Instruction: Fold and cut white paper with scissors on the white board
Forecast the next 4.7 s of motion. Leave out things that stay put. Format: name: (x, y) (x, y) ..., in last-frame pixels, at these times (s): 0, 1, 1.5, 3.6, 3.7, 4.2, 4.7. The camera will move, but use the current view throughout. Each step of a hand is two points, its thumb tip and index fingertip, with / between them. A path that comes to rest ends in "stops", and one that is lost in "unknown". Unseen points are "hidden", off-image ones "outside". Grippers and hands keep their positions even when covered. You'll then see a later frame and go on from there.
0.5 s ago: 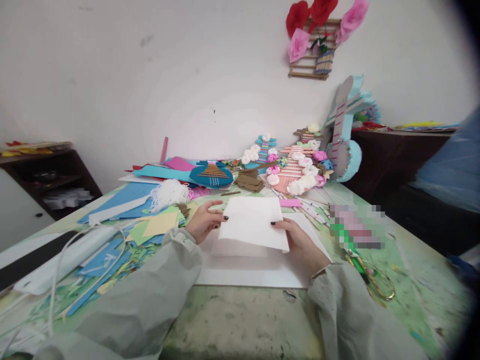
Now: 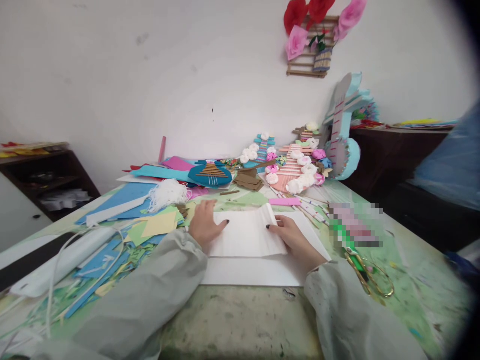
white tissue sheet: (241, 234) (253, 240) (253, 240) hidden hidden hidden hidden
white tissue sheet: hidden hidden hidden (335, 204) (301, 213) (258, 228) (256, 222)
left hand: (228, 223)/(222, 203) (253, 233)/(249, 215) (250, 227)/(246, 213) (255, 243)/(255, 222) (255, 239)/(253, 221) (256, 234)/(253, 217) (242, 219)/(237, 201)

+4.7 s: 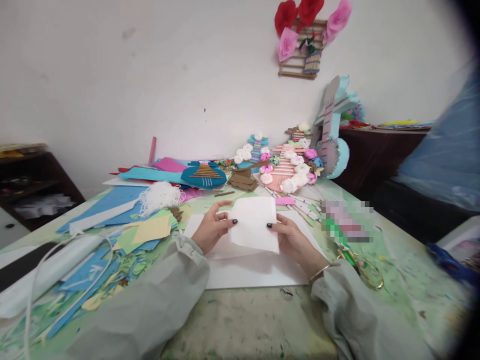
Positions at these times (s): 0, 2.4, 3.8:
white tissue sheet: (252, 223) (238, 229) (232, 227)
left hand: (238, 221)/(232, 202) (245, 235)/(242, 217) (221, 218)/(223, 211)

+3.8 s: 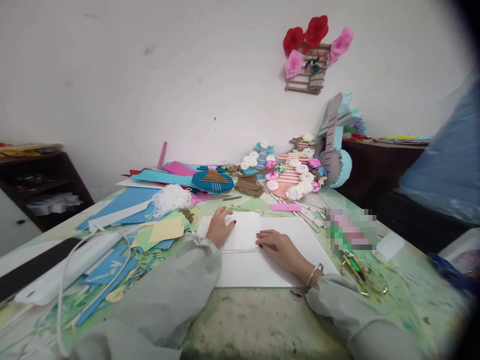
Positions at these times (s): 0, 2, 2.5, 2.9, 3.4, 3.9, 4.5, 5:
white tissue sheet: (241, 230) (245, 231) (245, 231) (245, 231) (242, 232) (233, 229) (229, 230) (239, 231)
left hand: (231, 221)/(233, 214) (240, 226)/(236, 220) (239, 224)/(236, 221) (236, 231)/(235, 220) (230, 235)/(231, 222) (216, 224)/(215, 210) (219, 259)/(227, 232) (230, 237)/(234, 235)

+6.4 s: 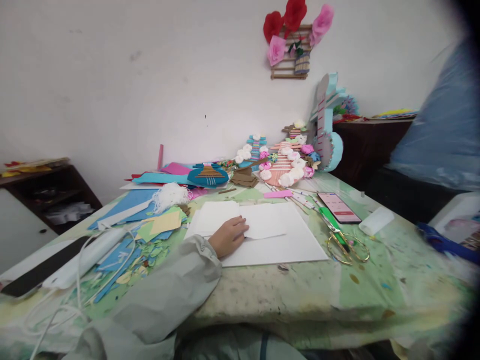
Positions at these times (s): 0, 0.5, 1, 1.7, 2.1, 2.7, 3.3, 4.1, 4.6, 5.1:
left hand: (243, 235)/(250, 230) (242, 236)/(250, 228) (243, 234)/(251, 232) (242, 230)/(245, 230) (245, 229)/(245, 232) (243, 228)/(240, 233) (244, 229)/(241, 233) (244, 232)/(257, 234) (253, 239)/(258, 236) (254, 238)/(263, 232)

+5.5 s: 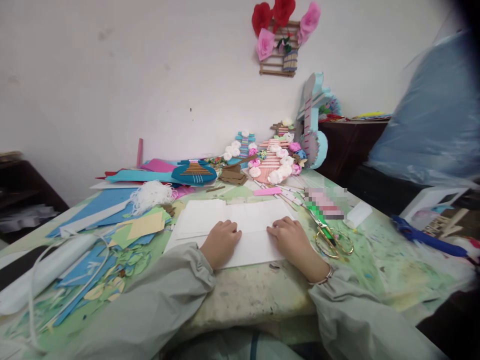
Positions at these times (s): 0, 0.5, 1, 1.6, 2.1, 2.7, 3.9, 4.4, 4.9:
left hand: (238, 236)/(239, 239) (232, 235)/(232, 242) (230, 235)/(230, 242) (248, 245)/(253, 232) (232, 232)/(228, 241) (209, 232)/(212, 224) (204, 209)/(209, 207) (250, 217)/(253, 214) (241, 213)/(245, 212)
right hand: (274, 234)/(270, 236) (279, 231)/(275, 235) (283, 229)/(276, 235) (260, 239)/(251, 232) (265, 235)/(255, 235) (265, 230)/(256, 231) (265, 231)/(255, 233) (259, 235)/(260, 205) (254, 233)/(253, 207)

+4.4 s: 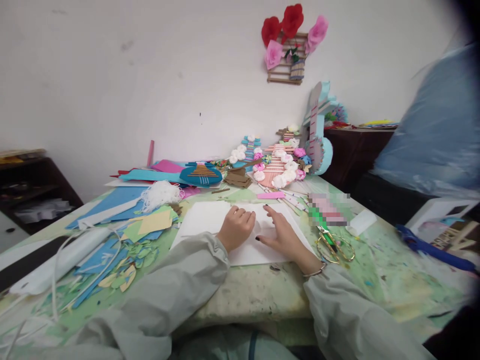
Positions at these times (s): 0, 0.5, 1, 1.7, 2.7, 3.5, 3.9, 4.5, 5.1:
left hand: (253, 219)/(256, 217) (245, 215)/(248, 215) (254, 227)/(254, 230) (240, 221)/(245, 219) (233, 226)/(239, 227) (234, 225)/(239, 229) (231, 227)/(236, 230) (230, 230)/(237, 229) (235, 229)/(240, 231)
right hand: (261, 237)/(263, 208) (256, 235)/(256, 210) (258, 237)/(250, 216) (275, 224)/(271, 216) (277, 226)/(268, 229) stops

